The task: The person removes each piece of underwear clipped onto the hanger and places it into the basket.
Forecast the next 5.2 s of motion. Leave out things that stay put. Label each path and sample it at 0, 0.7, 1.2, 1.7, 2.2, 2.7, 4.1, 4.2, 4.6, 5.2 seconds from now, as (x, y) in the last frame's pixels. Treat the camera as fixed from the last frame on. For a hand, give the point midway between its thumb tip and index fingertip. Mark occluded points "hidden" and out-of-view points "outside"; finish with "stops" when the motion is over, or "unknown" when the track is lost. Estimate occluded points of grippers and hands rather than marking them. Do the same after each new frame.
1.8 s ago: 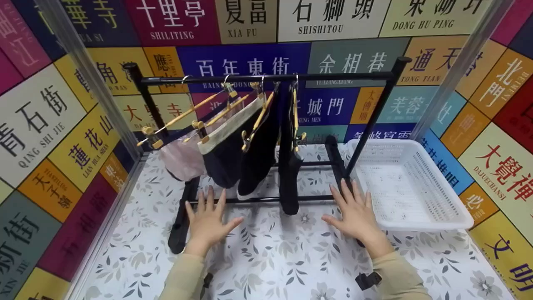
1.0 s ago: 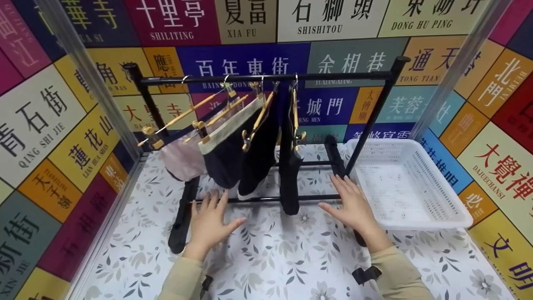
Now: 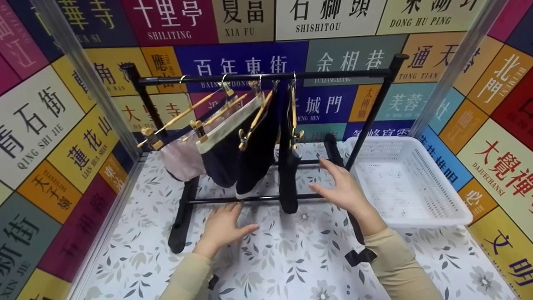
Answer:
black underwear: (287, 163) (287, 163) (287, 163) (287, 163) (287, 163) (292, 161) (307, 154) (308, 154) (313, 151) (323, 147)
wooden clip hanger: (294, 113) (294, 113) (294, 113) (294, 113) (294, 113) (296, 111) (300, 105) (301, 105) (307, 103) (323, 99)
left hand: (255, 208) (268, 208) (273, 206) (276, 205) (281, 200) (287, 193) (295, 169) (296, 167) (297, 160) (290, 148)
right hand: (320, 167) (315, 150) (306, 134) (298, 124) (297, 122) (305, 124) (329, 118) (332, 116) (338, 112) (362, 113)

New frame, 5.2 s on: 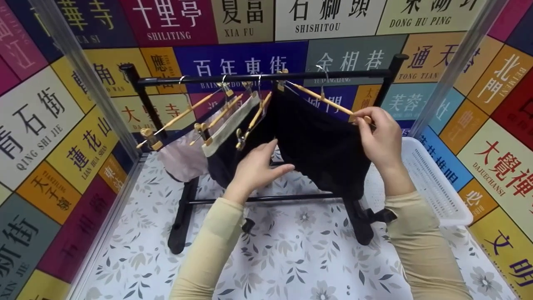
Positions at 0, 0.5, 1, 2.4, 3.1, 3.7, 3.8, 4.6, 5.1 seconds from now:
black underwear: (323, 148) (333, 167) (326, 188) (307, 198) (296, 205) (294, 210) (294, 211) (294, 214) (294, 216)
wooden clip hanger: (322, 99) (336, 126) (330, 154) (312, 166) (302, 174) (299, 181) (298, 183) (296, 191) (295, 194)
left hand: (290, 148) (277, 144) (271, 141) (265, 156) (257, 166) (257, 175) (257, 177) (255, 184) (255, 185)
right hand: (362, 114) (380, 141) (377, 165) (358, 162) (346, 170) (341, 177) (341, 178) (336, 186) (335, 189)

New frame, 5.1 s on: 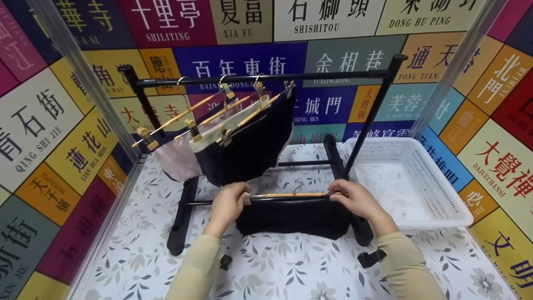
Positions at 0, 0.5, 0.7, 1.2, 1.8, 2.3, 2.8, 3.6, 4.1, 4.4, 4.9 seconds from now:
left hand: (254, 187) (254, 186) (253, 186) (252, 187) (252, 186) (253, 184) (267, 183) (275, 189) (275, 191) stops

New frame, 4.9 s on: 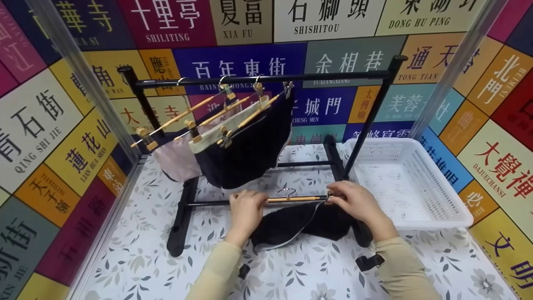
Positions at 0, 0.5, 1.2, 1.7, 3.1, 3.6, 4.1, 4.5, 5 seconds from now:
wooden clip hanger: (288, 198) (288, 199) (288, 197) (288, 199) (290, 203) (285, 202) (273, 199) (269, 196) (264, 194)
left hand: (272, 195) (272, 195) (272, 194) (272, 194) (274, 199) (270, 200) (260, 199) (254, 196) (250, 196)
right hand: (332, 189) (332, 189) (333, 187) (332, 188) (321, 195) (313, 198) (308, 202) (306, 210) (303, 216)

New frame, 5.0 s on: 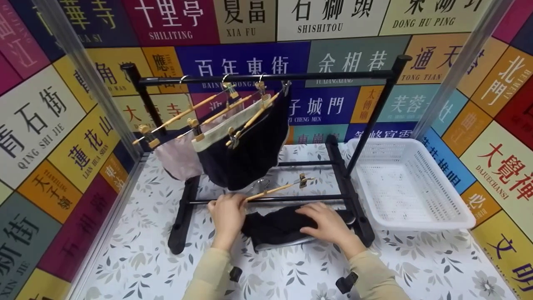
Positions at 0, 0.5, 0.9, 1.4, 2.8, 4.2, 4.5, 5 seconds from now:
black underwear: (291, 225) (291, 225) (293, 226) (292, 227) (293, 223) (388, 179) (391, 179) (403, 180)
wooden clip hanger: (266, 193) (262, 193) (261, 193) (260, 192) (266, 192) (275, 200) (272, 201) (270, 203)
right hand: (304, 215) (304, 217) (306, 220) (307, 221) (315, 211) (412, 162) (422, 163) (442, 167)

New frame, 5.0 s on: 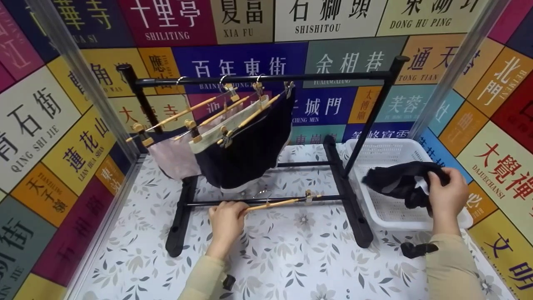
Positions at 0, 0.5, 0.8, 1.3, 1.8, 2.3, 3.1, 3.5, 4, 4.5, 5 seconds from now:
black underwear: (402, 182) (405, 195) (401, 205) stops
wooden clip hanger: (268, 205) (268, 204) (269, 204) (272, 203) (275, 203) (280, 204) (285, 205) (287, 203) (302, 196) (329, 171) (350, 147)
left hand: (253, 204) (253, 204) (255, 203) (259, 202) (261, 201) (265, 202) (270, 202) (271, 199) (261, 188) (252, 183) (243, 178)
right hand: (439, 167) (426, 177) (415, 177) (385, 170) (352, 175) (326, 188) (316, 199) (319, 196) (336, 190) (363, 172) (386, 153)

